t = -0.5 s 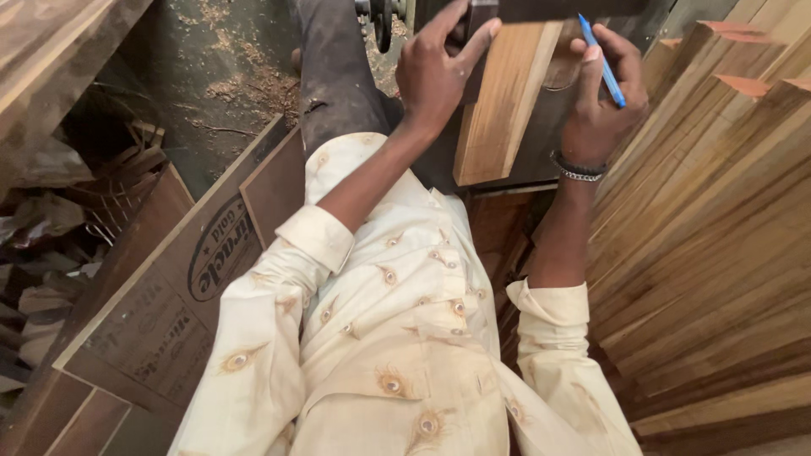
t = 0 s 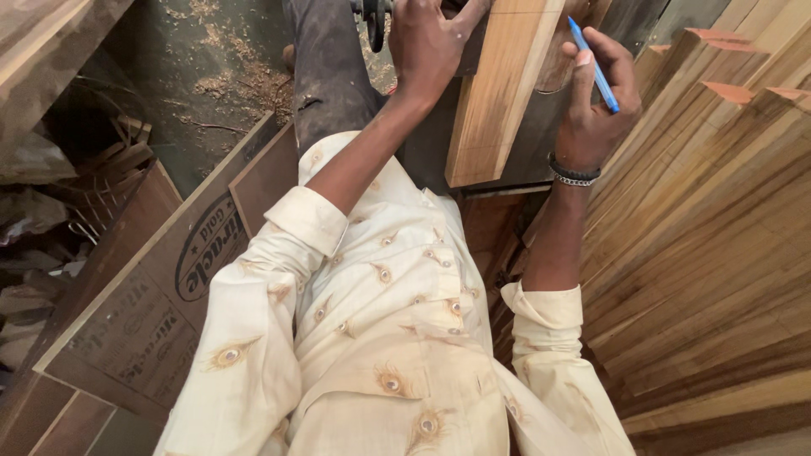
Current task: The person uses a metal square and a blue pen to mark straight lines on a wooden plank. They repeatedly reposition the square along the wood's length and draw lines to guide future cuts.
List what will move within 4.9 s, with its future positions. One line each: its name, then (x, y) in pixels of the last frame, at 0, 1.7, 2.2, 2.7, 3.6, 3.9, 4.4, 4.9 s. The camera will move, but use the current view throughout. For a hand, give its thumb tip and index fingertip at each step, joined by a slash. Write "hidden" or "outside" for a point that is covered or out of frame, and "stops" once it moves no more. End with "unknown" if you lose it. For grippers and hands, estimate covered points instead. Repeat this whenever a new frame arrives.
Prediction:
metal try square: (471, 48) (472, 53) (488, 133) (511, 125) outside outside outside outside
blue pen: (593, 66) (720, 5) (597, 112) (567, 197) (606, 75) (606, 50) (614, 82) (623, 116)
short wooden plank: (504, 76) (504, 76) (504, 76) (504, 76) (504, 76) outside outside outside
left hand: outside/(443, 14) (495, 1)/(455, 15) (460, 127)/(456, 101) (446, 130)/(450, 118) outside outside outside outside
right hand: (587, 51)/(592, 33) outside (596, 116)/(597, 92) (566, 203)/(549, 198) (560, 93)/(596, 78) (526, 87)/(614, 44) (574, 156)/(667, 135) outside

